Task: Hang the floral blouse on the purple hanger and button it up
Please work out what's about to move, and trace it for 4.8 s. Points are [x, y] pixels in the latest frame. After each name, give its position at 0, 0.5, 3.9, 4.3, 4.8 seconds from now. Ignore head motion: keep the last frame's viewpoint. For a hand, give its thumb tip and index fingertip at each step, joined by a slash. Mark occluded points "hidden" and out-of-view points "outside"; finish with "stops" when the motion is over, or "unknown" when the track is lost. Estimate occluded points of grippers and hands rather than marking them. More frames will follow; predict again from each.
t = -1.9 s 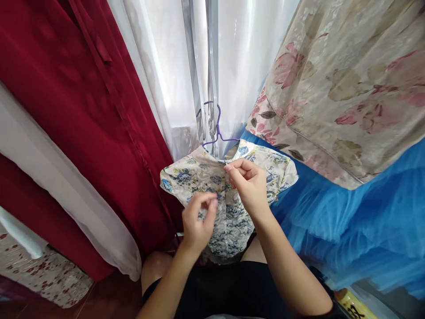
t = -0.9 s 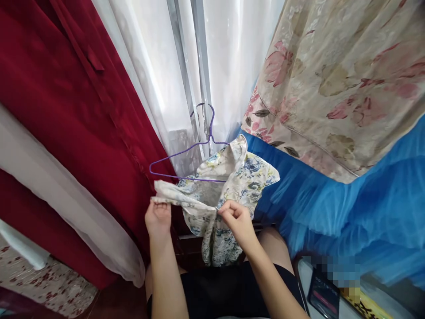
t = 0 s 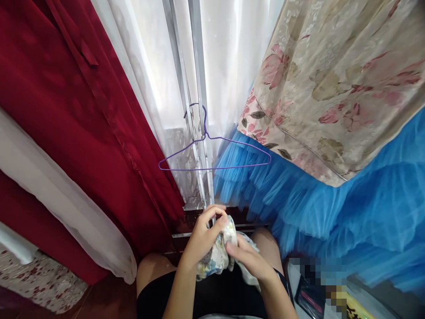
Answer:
white and blue floral blouse: [224, 246] [235, 258] [237, 235] [217, 234] [196, 232]
purple wire hanger: [211, 149] [211, 149] [202, 169] [198, 166] [192, 161]
left hand: [225, 218]/[230, 220] [196, 248]/[188, 251] [186, 193]/[174, 168] unknown
right hand: [228, 242]/[217, 241] [252, 252]/[242, 236] unknown

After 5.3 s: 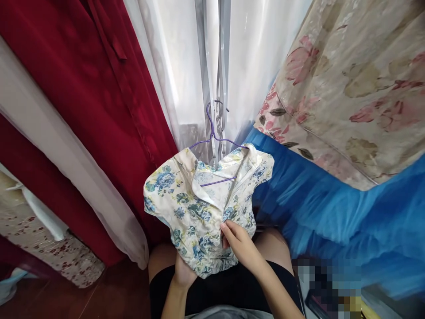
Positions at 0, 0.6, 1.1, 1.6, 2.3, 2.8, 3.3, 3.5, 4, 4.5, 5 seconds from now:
white and blue floral blouse: [206, 211] [207, 209] [214, 200] [214, 199] [214, 197] [208, 190] [228, 201] [229, 221] [248, 251] [269, 210] [227, 205]
left hand: [178, 242]/[198, 225] [205, 246]/[207, 232] [212, 238]/[205, 231] [224, 231]/[222, 239] [206, 182]/[207, 168] [173, 150]/[174, 155] unknown
right hand: [221, 224]/[224, 239] [222, 223]/[227, 235] [225, 232]/[226, 243] [220, 187]/[220, 195] [218, 167]/[218, 176] [213, 183]/[216, 191] [228, 214]/[232, 223] [235, 228]/[240, 234] [244, 238]/[242, 234] [293, 169]/[292, 169] [240, 149]/[236, 149]

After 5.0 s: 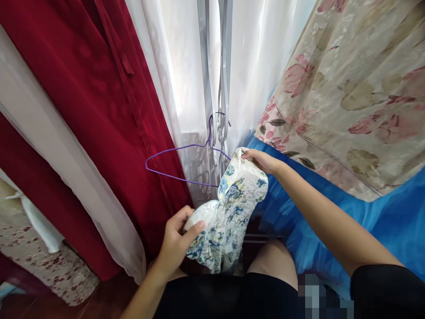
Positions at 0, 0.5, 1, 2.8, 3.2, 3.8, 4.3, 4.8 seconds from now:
white and blue floral blouse: [229, 215] [227, 209] [220, 197] [176, 258] [241, 205] [230, 214] [216, 211] [217, 210]
purple wire hanger: [203, 159] [203, 159] [203, 159] [190, 199] [254, 144] [233, 152] stops
left hand: [206, 221]/[196, 227] [178, 203]/[172, 208] [170, 153]/[175, 153] [227, 173]/[233, 180] [169, 169]/[189, 171] [191, 224]/[191, 218] [196, 233]/[194, 225] [192, 230]/[189, 224]
right hand: [241, 158]/[238, 158] [245, 167]/[237, 164] [245, 168]/[235, 166] [265, 198]/[257, 202] [309, 176]/[304, 177] [307, 204]/[313, 202] [227, 220]/[227, 229] [234, 223]/[233, 236]

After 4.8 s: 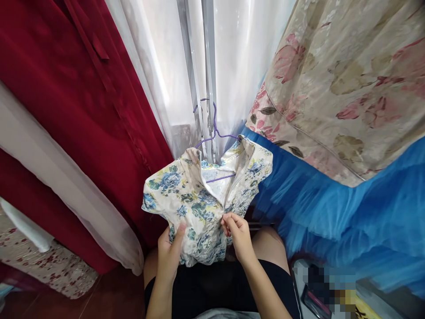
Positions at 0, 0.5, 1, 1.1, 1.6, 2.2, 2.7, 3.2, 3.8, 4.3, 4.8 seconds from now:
white and blue floral blouse: [207, 202] [227, 192] [215, 193] [213, 193] [222, 194] [215, 184] [239, 198] [238, 239] [239, 260] [211, 218] [197, 194]
left hand: [182, 223]/[180, 218] [218, 229]/[220, 223] [220, 229]/[221, 232] [219, 230]/[219, 233] [213, 167]/[219, 158] [145, 163]/[147, 166] [200, 204]/[204, 206] [242, 215]/[246, 219] [213, 263]/[202, 266] [169, 198]/[173, 196] [182, 159]/[178, 164]
right hand: [224, 214]/[223, 227] [222, 225]/[220, 238] [226, 166]/[231, 183] [228, 152]/[226, 164] [224, 165]/[220, 176] [221, 192]/[224, 202] [268, 213]/[269, 222] [244, 220]/[222, 224] [248, 245]/[258, 256] [235, 198]/[230, 177] [232, 182]/[222, 176]

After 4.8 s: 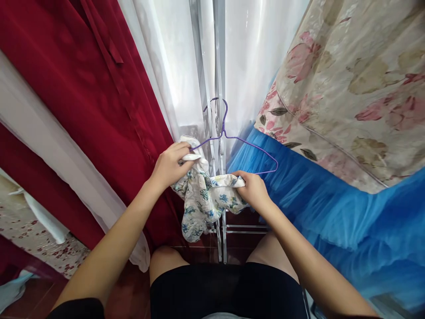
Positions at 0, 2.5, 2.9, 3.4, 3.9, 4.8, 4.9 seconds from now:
white and blue floral blouse: [205, 195] hidden hidden hidden hidden [211, 204] [212, 201]
purple wire hanger: [226, 149] hidden hidden hidden [207, 149] stops

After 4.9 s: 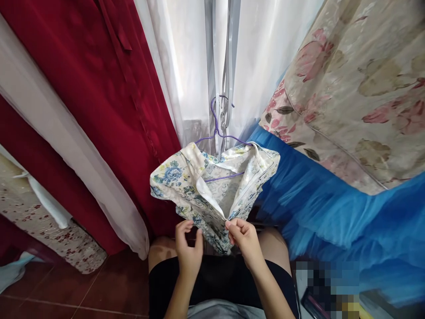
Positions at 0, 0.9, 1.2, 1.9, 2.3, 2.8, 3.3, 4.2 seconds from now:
white and blue floral blouse: [214, 195] [210, 192] [209, 191] [207, 182] [229, 194] [235, 230] [245, 226] [232, 195]
left hand: [199, 229]/[191, 221] [214, 226]/[212, 231] [201, 180]/[204, 165] [140, 153]/[143, 153] [182, 192]/[183, 192] [239, 211]/[239, 199] [232, 220]/[233, 204] [208, 197]/[190, 207]
right hand: [226, 220]/[230, 234] [211, 145]/[211, 157] [213, 154]/[214, 165] [209, 189]/[215, 196] [238, 206]/[244, 217] [233, 214]/[229, 209] [258, 203]/[249, 202] [241, 142]/[247, 140]

